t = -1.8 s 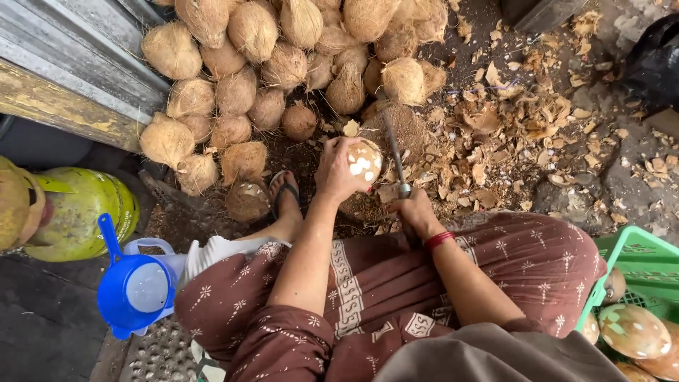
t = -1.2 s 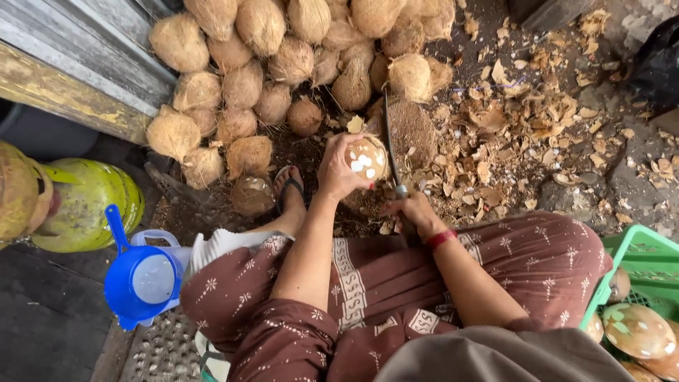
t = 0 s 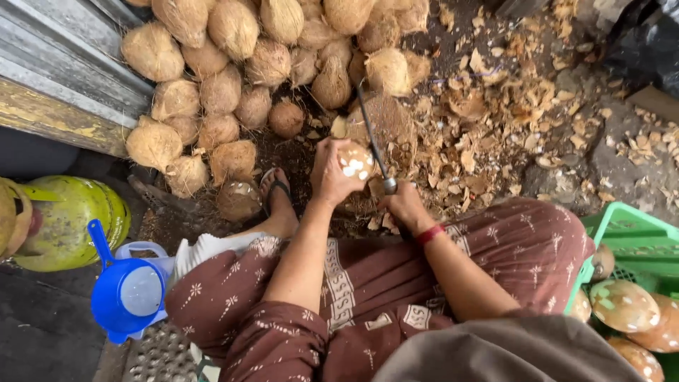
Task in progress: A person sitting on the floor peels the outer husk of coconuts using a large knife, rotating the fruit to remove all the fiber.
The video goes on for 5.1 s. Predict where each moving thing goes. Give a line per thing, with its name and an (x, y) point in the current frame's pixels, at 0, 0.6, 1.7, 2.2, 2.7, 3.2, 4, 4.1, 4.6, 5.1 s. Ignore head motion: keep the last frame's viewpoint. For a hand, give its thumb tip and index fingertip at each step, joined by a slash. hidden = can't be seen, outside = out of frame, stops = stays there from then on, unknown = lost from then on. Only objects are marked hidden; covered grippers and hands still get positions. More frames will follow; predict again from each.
partly shelled coconut with white patches: (352, 161) (355, 162) (358, 157) (353, 149) (357, 151) (347, 155) (361, 150) (358, 151) (366, 158) (371, 155)
large curved knife: (380, 159) (383, 159) (386, 164) (384, 150) (403, 152) (385, 165) (386, 160) (386, 162) (389, 160) (389, 156)
left hand: (362, 179)/(350, 142) (370, 177)/(350, 143) (372, 175)/(357, 135) (372, 166)/(330, 133) (372, 170)/(337, 140) (363, 176)/(333, 133) (372, 173)/(352, 125) (369, 175)/(347, 124) (379, 175)/(357, 119) (371, 171)/(367, 135)
right hand: (378, 204)/(383, 199) (378, 204)/(383, 200) (376, 209)/(379, 203) (382, 187)/(387, 175) (385, 178)/(394, 171) (388, 214)/(393, 209) (375, 206)/(377, 211) (379, 206)/(384, 214) (381, 210)/(391, 201) (382, 208)/(390, 197)

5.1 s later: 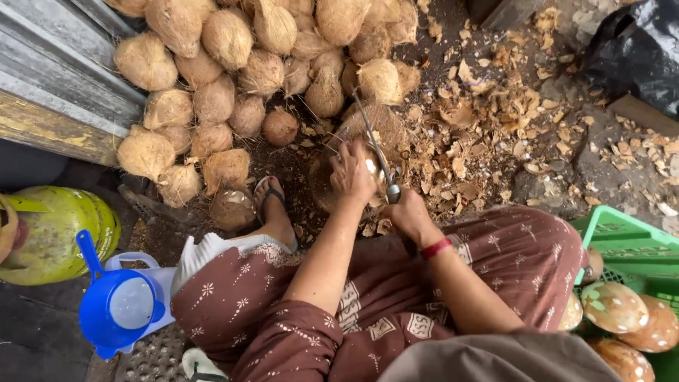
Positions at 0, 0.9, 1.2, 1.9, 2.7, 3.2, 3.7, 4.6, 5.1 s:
large curved knife: (383, 166) (396, 172) (403, 168) (385, 167) (401, 181) (387, 173) (388, 176) (383, 181) (388, 163)
left hand: (365, 180)/(361, 145) (374, 187)/(365, 149) (373, 183)/(351, 141) (379, 187)/(360, 146) (378, 184)/(363, 143) (368, 188)/(346, 142) (372, 185)/(346, 138) (369, 187)/(346, 136) (358, 187)/(345, 133)
right hand: (377, 217)/(384, 206) (384, 206)/(394, 196) (394, 215)/(400, 210) (378, 220)/(388, 207) (389, 203)/(393, 193) (387, 217)/(390, 214) (380, 214)/(384, 214) (381, 223)/(387, 219) (382, 211)/(390, 204)

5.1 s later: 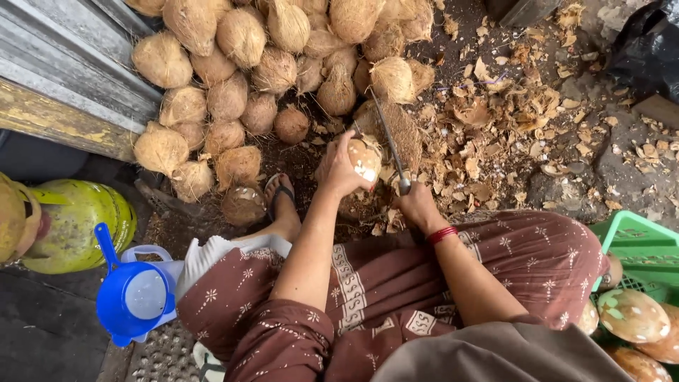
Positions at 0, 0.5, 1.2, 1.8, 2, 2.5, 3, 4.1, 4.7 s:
partly shelled coconut with white patches: (362, 159) (359, 162) (358, 162) (355, 156) (354, 157) (359, 169) (358, 165) (350, 161) (347, 166)
large curved knife: (397, 161) (394, 162) (402, 175) (381, 160) (380, 175) (386, 167) (384, 171) (387, 160) (369, 171)
left hand: (366, 185)/(354, 130) (361, 184)/(351, 137) (372, 183)/(342, 133) (366, 173)/(351, 135) (367, 174)/(350, 136) (371, 190)/(356, 143) (365, 186)/(350, 140) (355, 183)/(344, 136) (361, 185)/(344, 140)
right hand: (390, 209)/(398, 202) (389, 205)/(392, 201) (387, 214)/(395, 206) (372, 212)/(379, 203) (381, 195)/(384, 189) (376, 205)/(383, 205) (374, 216)/(383, 211) (378, 200)/(383, 189) (368, 219)/(372, 209)

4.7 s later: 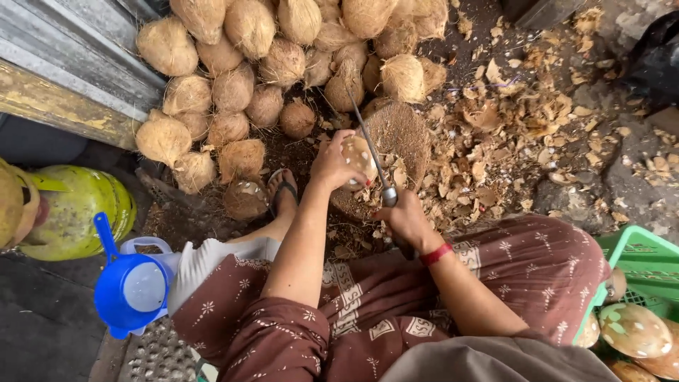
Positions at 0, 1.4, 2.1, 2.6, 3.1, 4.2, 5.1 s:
partly shelled coconut with white patches: (356, 161) (358, 153) (369, 160) (372, 158) (365, 162) (373, 160) (360, 151)
large curved knife: (379, 168) (382, 157) (392, 158) (395, 155) (402, 171) (394, 166) (408, 172)
left hand: (370, 182)/(355, 134) (368, 175)/(353, 132) (380, 183)/(366, 140) (382, 180)/(369, 138) (375, 182)/(362, 137) (379, 180)/(367, 141) (379, 167)/(343, 131)
right hand: (375, 216)/(380, 206) (380, 206)/(382, 211) (385, 201)/(392, 195) (392, 202)/(396, 195) (393, 214)/(400, 212) (386, 197)/(393, 193) (397, 207)/(399, 207)

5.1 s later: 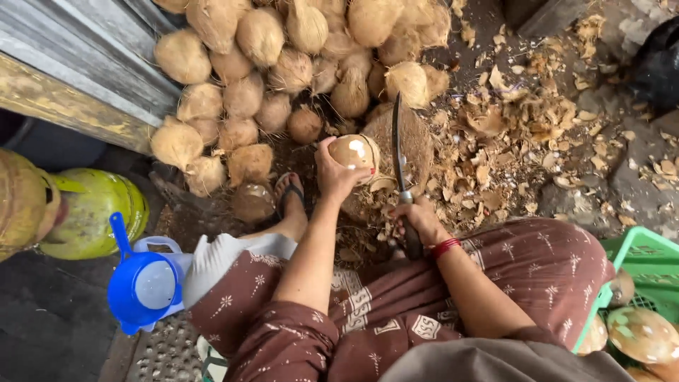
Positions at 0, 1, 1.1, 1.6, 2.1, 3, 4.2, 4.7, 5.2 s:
partly shelled coconut with white patches: (353, 157) (362, 156) (363, 155) (363, 156) (370, 156) (347, 153) (355, 155) (363, 156) (353, 155)
large curved knife: (401, 175) (399, 155) (400, 182) (380, 149) (414, 144) (401, 162) (378, 159) (381, 164) (375, 160)
left hand: (373, 172)/(337, 138) (379, 174)/(349, 136) (380, 175)/(353, 137) (376, 170)/(358, 131) (384, 176)/(366, 134) (359, 158)/(338, 136) (371, 175)/(350, 132) (383, 178)/(361, 130) (367, 169)/(344, 131)
right hand: (392, 209)/(394, 209) (384, 188)/(392, 182) (384, 193)/(388, 184) (376, 187)/(379, 178) (396, 188)/(403, 180) (384, 190)/(392, 184) (371, 202)/(377, 202) (373, 202)/(381, 192) (382, 203)/(384, 199)

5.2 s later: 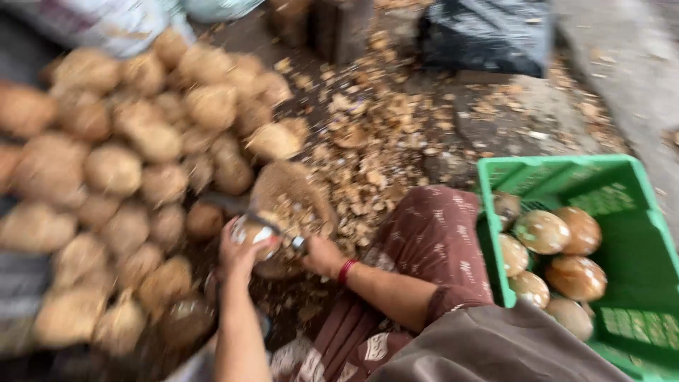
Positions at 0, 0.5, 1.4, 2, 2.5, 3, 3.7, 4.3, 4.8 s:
partly shelled coconut with white patches: (256, 236) (258, 235) (259, 239) (255, 239) (257, 238) (255, 237) (255, 237) (241, 249) (249, 248)
large curved knife: (278, 229) (281, 215) (281, 232) (285, 228) (275, 235) (290, 230) (270, 224) (298, 217) (266, 217)
left hand: (273, 241)/(239, 218) (275, 248)/(236, 216) (278, 245)/(239, 222) (279, 247)/(237, 220) (281, 244)/(244, 223) (274, 255)/(242, 219) (275, 249)/(238, 220) (263, 258)/(225, 232) (267, 249)/(232, 238)
right hand: (301, 263)/(304, 257) (286, 253)/(293, 240) (304, 270)/(304, 264) (301, 267)/(304, 261) (296, 278)/(298, 268) (311, 268)/(311, 257) (283, 260)/(282, 247) (305, 255)/(306, 244) (282, 255)/(279, 239)

